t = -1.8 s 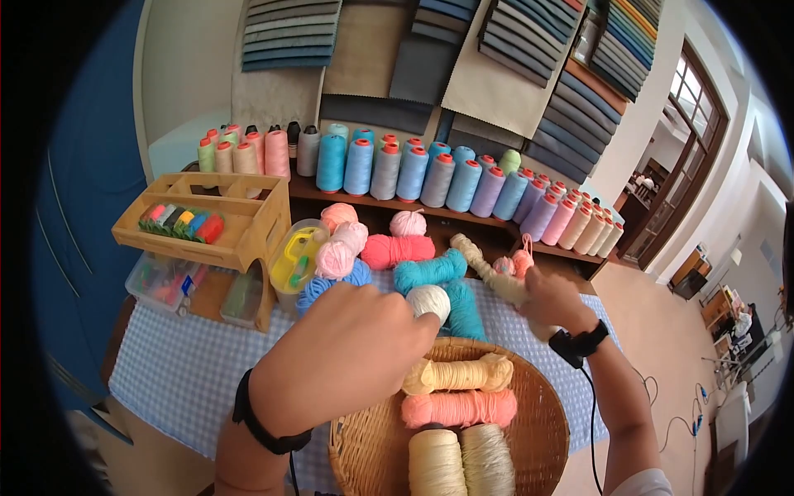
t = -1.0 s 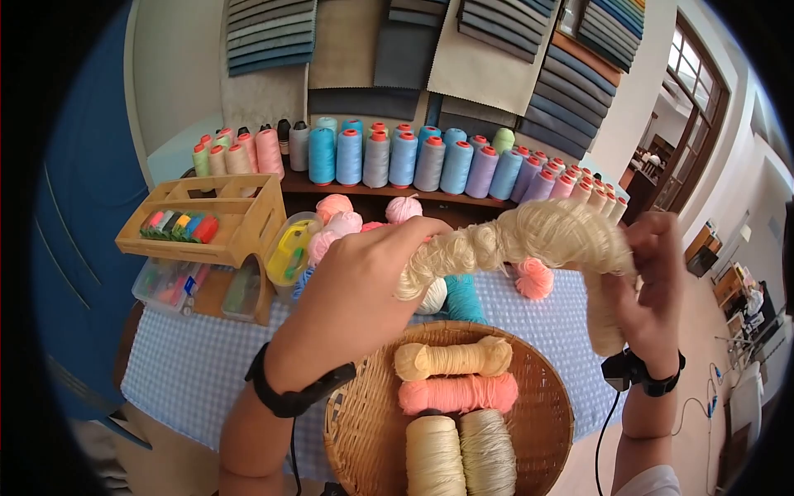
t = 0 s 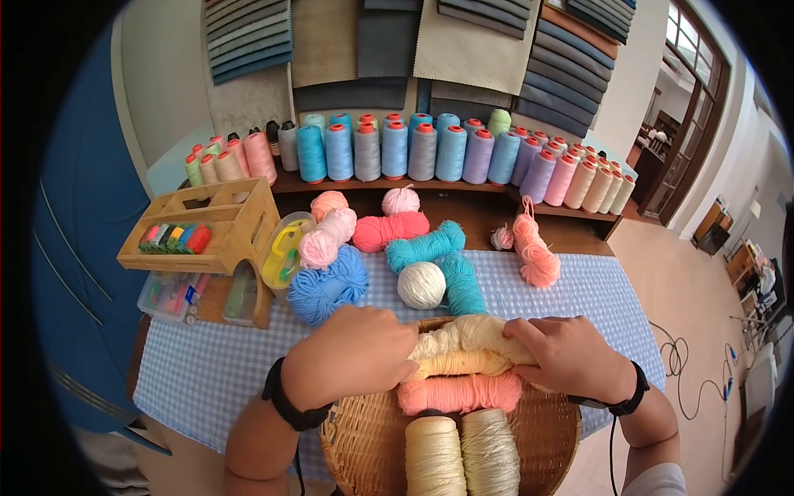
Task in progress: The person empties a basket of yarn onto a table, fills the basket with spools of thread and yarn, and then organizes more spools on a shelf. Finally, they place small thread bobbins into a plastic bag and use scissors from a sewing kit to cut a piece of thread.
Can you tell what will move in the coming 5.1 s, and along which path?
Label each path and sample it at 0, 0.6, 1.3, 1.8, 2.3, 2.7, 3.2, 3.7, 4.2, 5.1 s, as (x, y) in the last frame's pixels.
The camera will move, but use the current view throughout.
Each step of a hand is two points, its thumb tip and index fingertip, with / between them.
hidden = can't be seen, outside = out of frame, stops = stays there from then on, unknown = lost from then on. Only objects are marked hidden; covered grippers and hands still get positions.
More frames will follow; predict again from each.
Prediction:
coral yarn skein with looped ends: (533, 250) (533, 250) (533, 250) (533, 250) (533, 250) (533, 250) (533, 250) (525, 245) (550, 201) (473, 257)
left hand: (412, 372)/(383, 353) (406, 373)/(398, 346) (394, 380)/(388, 356) (400, 353)/(388, 338) (393, 371)/(394, 353) (385, 380)/(395, 351) (371, 360)/(365, 341) (360, 334)/(341, 332) (415, 316)/(425, 276) (413, 289)/(427, 240)
right hand: (518, 367)/(513, 332) (519, 360)/(510, 338) (520, 362)/(507, 340) (523, 365)/(501, 341) (524, 372)/(499, 346) (525, 371)/(500, 345) (538, 304)/(536, 266) (534, 287)/(530, 266) (584, 245)/(594, 213) (530, 296)/(535, 258)

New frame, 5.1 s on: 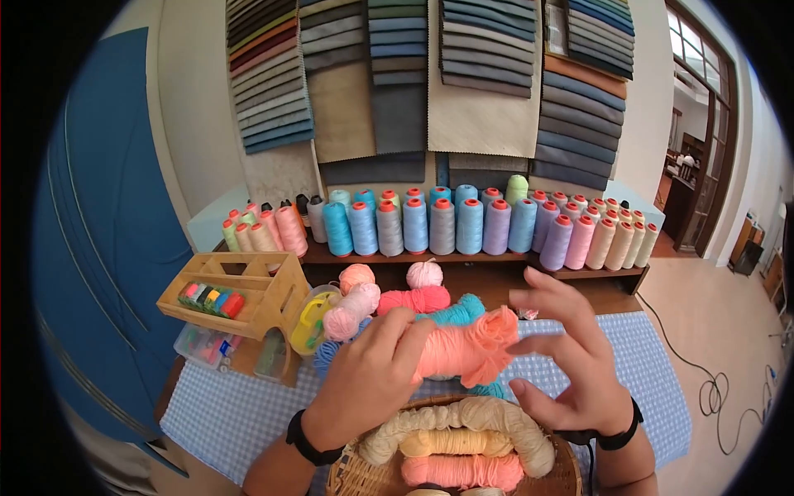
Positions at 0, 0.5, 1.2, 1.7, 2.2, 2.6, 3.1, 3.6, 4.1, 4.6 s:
coral yarn skein with looped ends: (459, 350) (465, 381) (471, 373) (472, 379) (481, 389) (527, 447) outside outside stops
left hand: (416, 369)/(426, 328) (444, 405)/(449, 353) (416, 375)/(445, 345) (421, 372)/(438, 351) (424, 380)/(434, 360) (414, 483)/(452, 426) (403, 455)/(427, 433) (417, 478)/(431, 460) outside/(425, 483) outside/(423, 482)
right hand: (514, 384)/(514, 352) (498, 375)/(483, 344) (518, 366)/(502, 339) (520, 366)/(508, 346) (500, 419)/(508, 356) (566, 433)/(561, 365) outside/(519, 478) outside outside outside

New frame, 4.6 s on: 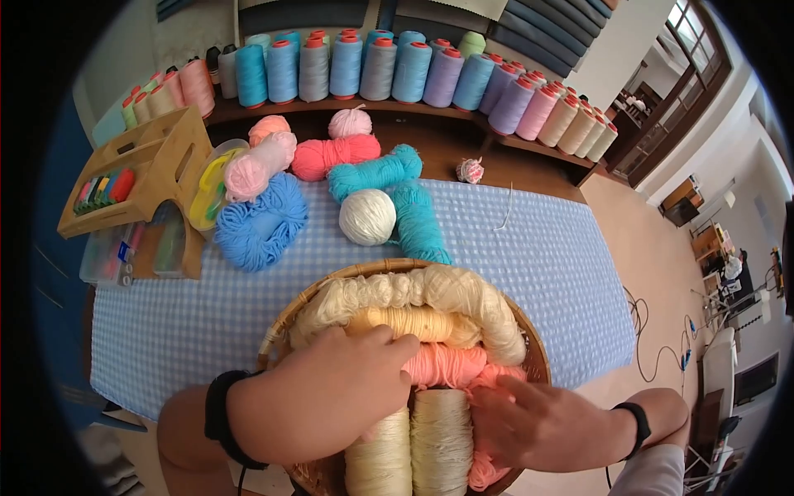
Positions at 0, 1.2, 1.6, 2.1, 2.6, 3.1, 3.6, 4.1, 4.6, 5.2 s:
coral yarn skein with looped ends: (491, 425) (493, 405) (507, 404) stops
light pink yarn skein: (259, 165) (259, 165) (259, 165) (259, 165) (277, 155) (222, 142) (326, 439) (322, 433) (324, 430) (330, 428)
left hand: (369, 429)/(372, 388) (366, 430)/(364, 392) (364, 416)/(359, 388) (232, 152)/(226, 142) (262, 189)/(264, 151) (181, 36)/(182, 14) (352, 414)/(322, 369) outside/(346, 437) (315, 484)/(339, 443) outside/(343, 436)
right hand: (504, 433)/(496, 410) (513, 463)/(496, 456) (553, 299)/(579, 291) (604, 225)/(634, 243) (653, 238)/(668, 252) (689, 243)/(686, 251) (642, 221)/(655, 230) (629, 219)/(646, 233) (616, 218)/(636, 234) (611, 217)/(635, 236)

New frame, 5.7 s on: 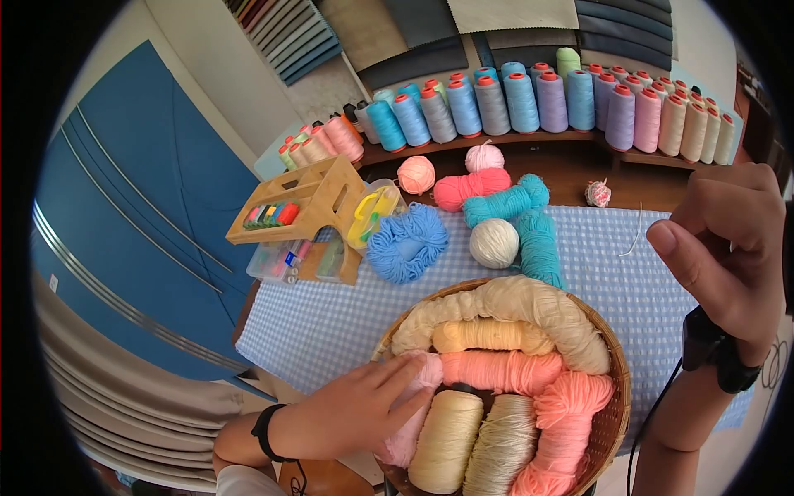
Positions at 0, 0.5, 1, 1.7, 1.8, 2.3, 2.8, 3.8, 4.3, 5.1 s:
long cream twisted yarn hank: (501, 298) (501, 298) (501, 298) (501, 298) (501, 302) (505, 310) (507, 309) (529, 310) stops
small variegated pink yarn ball: (598, 193) (598, 193) (598, 193) (598, 193) (598, 193) (598, 193) (598, 193) (599, 196) (505, 265) (469, 437)
left hand: (386, 452)/(428, 390) (409, 418)/(429, 390) (401, 442)/(438, 392) (410, 340)/(421, 304) (423, 331)/(433, 297) (429, 328)/(443, 304) (433, 327)/(445, 302) (358, 264)/(343, 265) (362, 258)/(346, 254) (356, 273)/(348, 267)
right hand: (660, 234)/(694, 247) (635, 243)/(674, 252) (617, 265)/(645, 263) (563, 333)/(542, 286) (562, 333)/(539, 289) (560, 331)/(538, 310) (560, 330)/(532, 313) (603, 200)/(593, 201) (498, 289)/(480, 252) (468, 449)/(457, 419)

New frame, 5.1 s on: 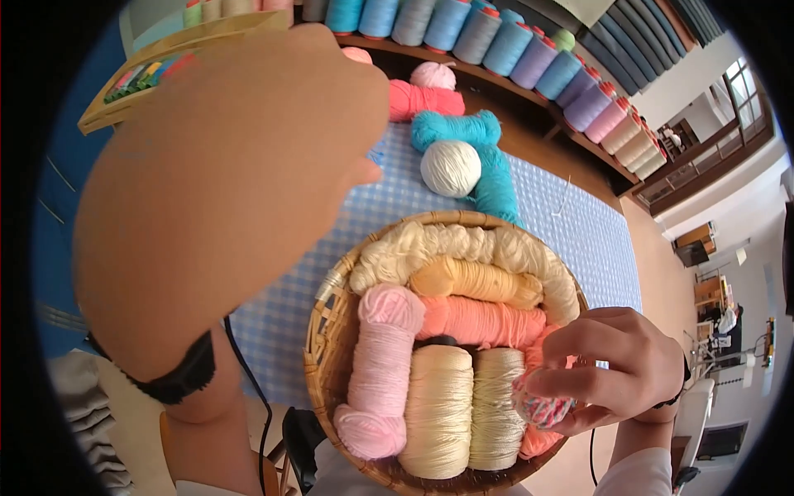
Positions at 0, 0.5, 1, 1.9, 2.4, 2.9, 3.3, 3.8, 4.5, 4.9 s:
small variegated pink yarn ball: (543, 399) (616, 366) (603, 363) (583, 360) (579, 359) stops
blue yarn skein: (376, 153) (376, 153) (376, 153) (376, 153) (376, 153) (376, 153) (376, 153) (376, 153) (376, 153) (418, 140)
left hand: (341, 162)/(332, 146) (350, 167)/(334, 150) (357, 172)/(344, 155) (357, 178)/(343, 166) (390, 269)/(389, 215) (386, 272)/(387, 219) (389, 273)/(387, 221) (299, 13)/(244, 36) unknown
right hand: (546, 413)/(539, 384) (615, 375)/(620, 355) (592, 381)/(609, 346) (580, 380)/(589, 354) (577, 375)/(589, 352) (581, 365)/(585, 344) (587, 358)/(589, 344) (604, 298)/(624, 281) (464, 133)/(469, 119) (409, 137)/(384, 105)

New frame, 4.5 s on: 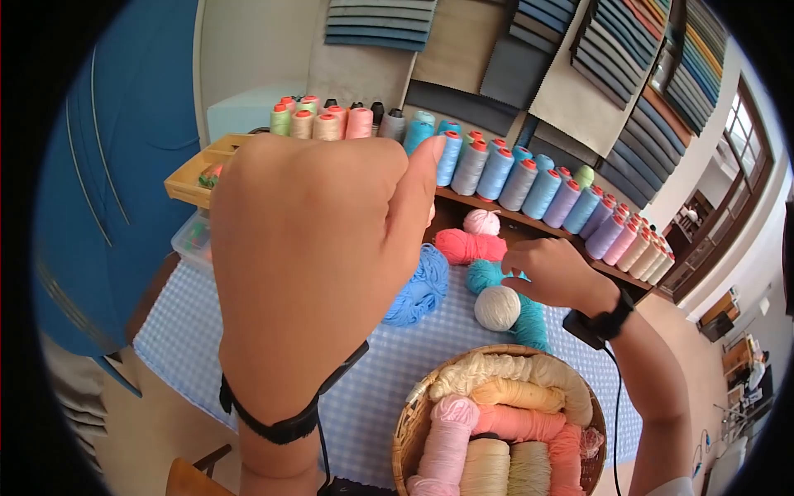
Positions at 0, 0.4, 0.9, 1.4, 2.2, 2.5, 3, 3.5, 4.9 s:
blue yarn skein: (418, 285) (456, 286) (508, 287) (562, 287) (551, 309) (539, 321) (539, 312) (541, 312) (533, 353)
left hand: (413, 140)/(355, 195) (417, 164)/(366, 212) (473, 195)/(420, 244) (522, 310)/(540, 263) (540, 336)/(576, 276) (542, 341)/(578, 291) (544, 335)/(587, 288) (584, 370)/(613, 304) (548, 336)/(572, 321)
right hand: (510, 286)/(514, 274) (470, 287)/(452, 261) (440, 297)/(420, 256) (548, 318)/(557, 255) (623, 323)/(646, 284) (585, 344)/(600, 298) (594, 325)/(609, 282) (599, 324)/(610, 321) (607, 336)/(612, 322)

